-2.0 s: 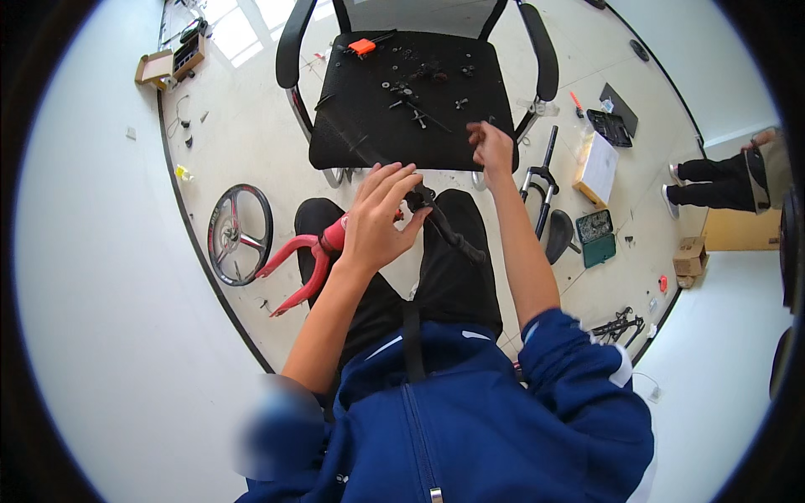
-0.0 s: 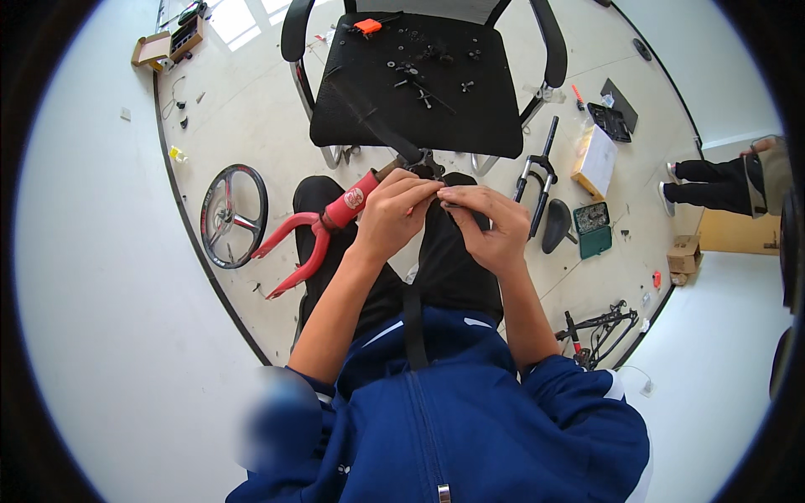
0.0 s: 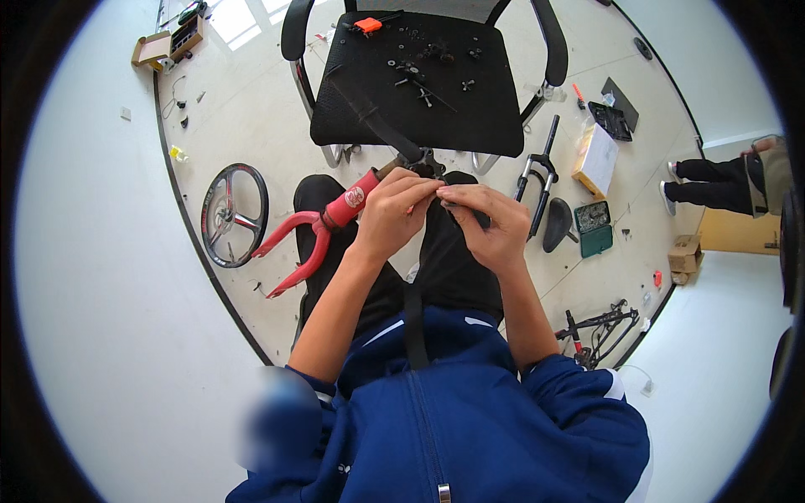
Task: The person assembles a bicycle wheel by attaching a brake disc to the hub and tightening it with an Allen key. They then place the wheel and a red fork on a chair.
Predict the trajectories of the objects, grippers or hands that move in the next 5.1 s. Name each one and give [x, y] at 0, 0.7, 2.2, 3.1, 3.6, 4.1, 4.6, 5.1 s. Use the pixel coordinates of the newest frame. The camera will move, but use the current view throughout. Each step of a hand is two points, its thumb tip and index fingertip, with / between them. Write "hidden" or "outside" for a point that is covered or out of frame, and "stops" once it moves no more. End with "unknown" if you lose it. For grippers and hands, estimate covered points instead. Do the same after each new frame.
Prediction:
L-shaped Allen key: [447, 205] [447, 209] [459, 215] [441, 226] [459, 222] [462, 208] [454, 222] [458, 195]
right hand: [449, 206]/[445, 196] [439, 211]/[438, 199] [438, 204]/[442, 192] [438, 212]/[429, 202] [436, 204]/[443, 186] [441, 205]/[440, 179] [438, 205]/[427, 191] [438, 197]/[445, 180]

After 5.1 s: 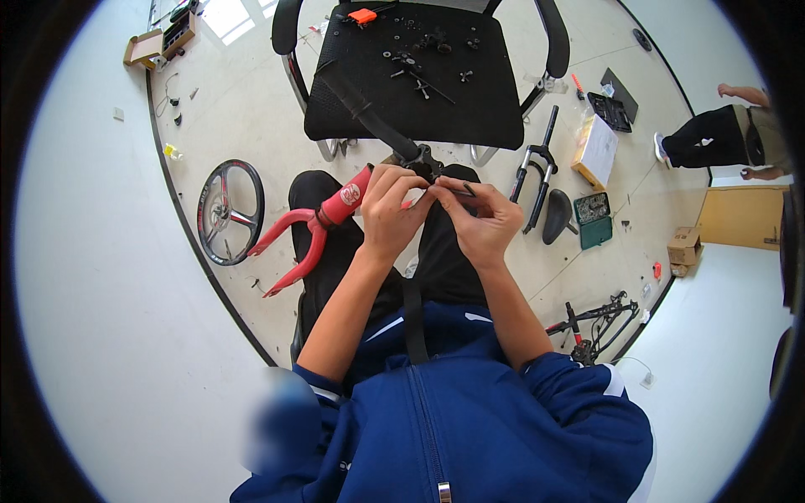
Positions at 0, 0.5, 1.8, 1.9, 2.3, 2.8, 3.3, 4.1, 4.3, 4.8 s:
L-shaped Allen key: [458, 191] [463, 204] [460, 182] [458, 188] [463, 204] [474, 186] [465, 191] [460, 201] [465, 211] [536, 177]
right hand: [437, 194]/[444, 177] [438, 197]/[440, 177] [447, 189]/[444, 173] [446, 189]/[444, 173] [443, 197]/[437, 177] [452, 185]/[457, 169] [450, 192]/[445, 173] [443, 193]/[436, 164] [448, 197]/[440, 172] [542, 169]/[533, 152]

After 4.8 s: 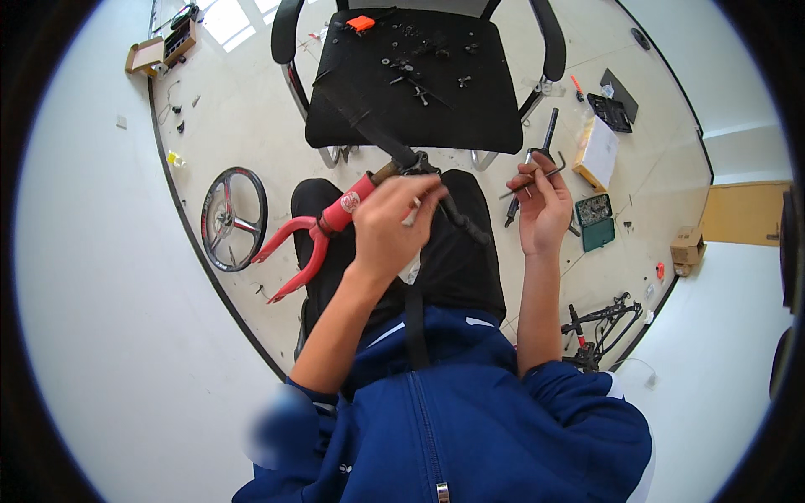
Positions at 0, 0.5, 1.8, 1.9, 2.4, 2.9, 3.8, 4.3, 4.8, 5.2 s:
L-shaped Allen key: [535, 180] [531, 212] [431, 190] [428, 197] [443, 200] [433, 189] [448, 190] [450, 185] [440, 207] [436, 193]
small stem bolt: [440, 184] [433, 49] hidden hidden hidden hidden hidden hidden hidden hidden
left hand: [438, 190]/[435, 179] [434, 49]/[426, 53] [410, 187]/[420, 169] [409, 186]/[417, 170] [414, 186]/[419, 168] [407, 183]/[412, 166] [414, 181]/[415, 166] [418, 181]/[418, 171] [409, 188]/[417, 174] [410, 181]/[412, 167]
right hand: [540, 172]/[531, 155] [538, 193]/[523, 183] [427, 195]/[419, 180] [428, 192]/[418, 175] [430, 196]/[420, 184] [425, 188]/[424, 172] [424, 187]/[420, 172] [429, 185]/[429, 167] [433, 187]/[419, 176] [423, 187]/[422, 169]

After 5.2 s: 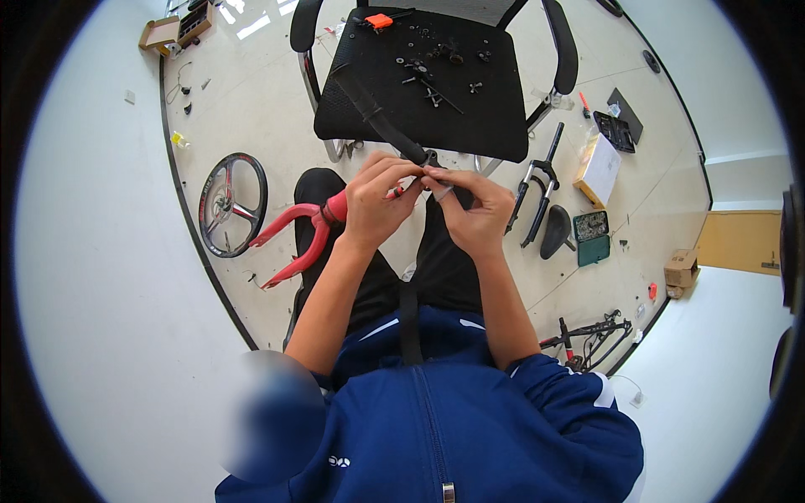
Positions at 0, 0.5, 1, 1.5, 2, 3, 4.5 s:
L-shaped Allen key: [444, 191] [453, 185] [458, 191] [466, 186] [462, 179] [458, 172] [458, 187]
left hand: [419, 179]/[423, 164] [419, 176]/[425, 165] [428, 183]/[435, 167] [429, 181]/[430, 166] [424, 176]/[422, 165] [422, 180]/[422, 166] [448, 212]/[453, 202]
right hand: [431, 185]/[433, 167] [433, 181]/[436, 165] [442, 184]/[439, 163] [439, 181]/[433, 163] [439, 179]/[434, 160] [437, 176]/[436, 165] [465, 196]/[451, 201]

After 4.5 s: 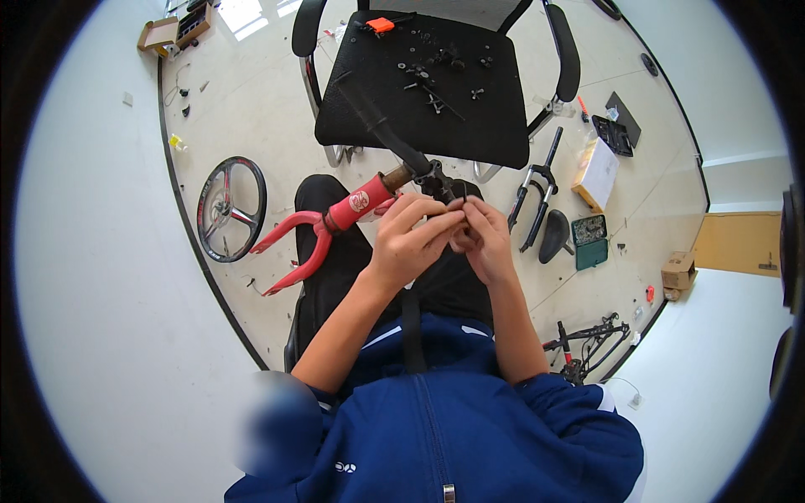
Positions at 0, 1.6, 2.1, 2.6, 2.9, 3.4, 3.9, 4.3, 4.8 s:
black handlebar: [424, 169] [424, 169] [425, 169] [459, 52] [443, 82] stops
red bicycle frame: [361, 202] [396, 205] [344, 213] [382, 193] [369, 200] [373, 199] [376, 197] [361, 203] [385, 211]
black handlebar stem: [435, 184] [435, 184] [435, 184] [435, 184] [435, 184] [444, 150] [486, 83] [460, 64] [460, 64]
black stem faceplate: [457, 206] [477, 107] hidden hidden hidden hidden hidden hidden hidden
left hand: [451, 222]/[457, 212] [414, 193]/[407, 172] [424, 203]/[407, 165] [395, 201]/[381, 165] [372, 217]/[356, 189] [375, 212]/[356, 193] [376, 210]/[357, 190] [360, 223]/[346, 191] [343, 234]/[313, 202]
right hand: [468, 205]/[454, 210] [477, 119]/[481, 117] [439, 228]/[448, 234] [466, 84]/[479, 82] [449, 120]/[463, 97] [428, 162]/[430, 144] [471, 82]/[488, 75] [365, 209]/[362, 172] [379, 210]/[375, 196]

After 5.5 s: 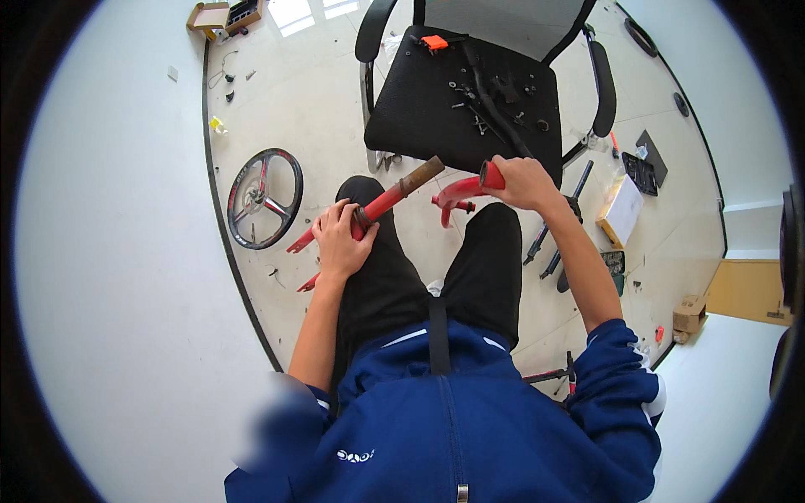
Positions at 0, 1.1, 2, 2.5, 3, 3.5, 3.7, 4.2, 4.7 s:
red bicycle fork: [358, 220] [330, 226] [339, 221] [338, 221] [341, 220] [349, 226] [366, 233] [399, 137] [450, 78]
red bicycle frame: [463, 189] [577, 78] [480, 43] [466, 80] [447, 95] stops
left hand: [374, 226]/[355, 206] [347, 227]/[327, 213] [357, 223]/[337, 211] [355, 223]/[336, 210] [356, 223]/[336, 209] [364, 231]/[349, 214] [375, 243]/[371, 222] [333, 230]/[320, 220] [316, 247]/[310, 242]
right hand: [487, 192]/[498, 173] [683, 162]/[688, 159] [540, 81]/[558, 79] [529, 138]/[547, 130] [498, 173]/[522, 160] [423, 231]/[439, 196] [412, 249]/[412, 219] [433, 170]/[444, 165] [507, 117]/[524, 118]

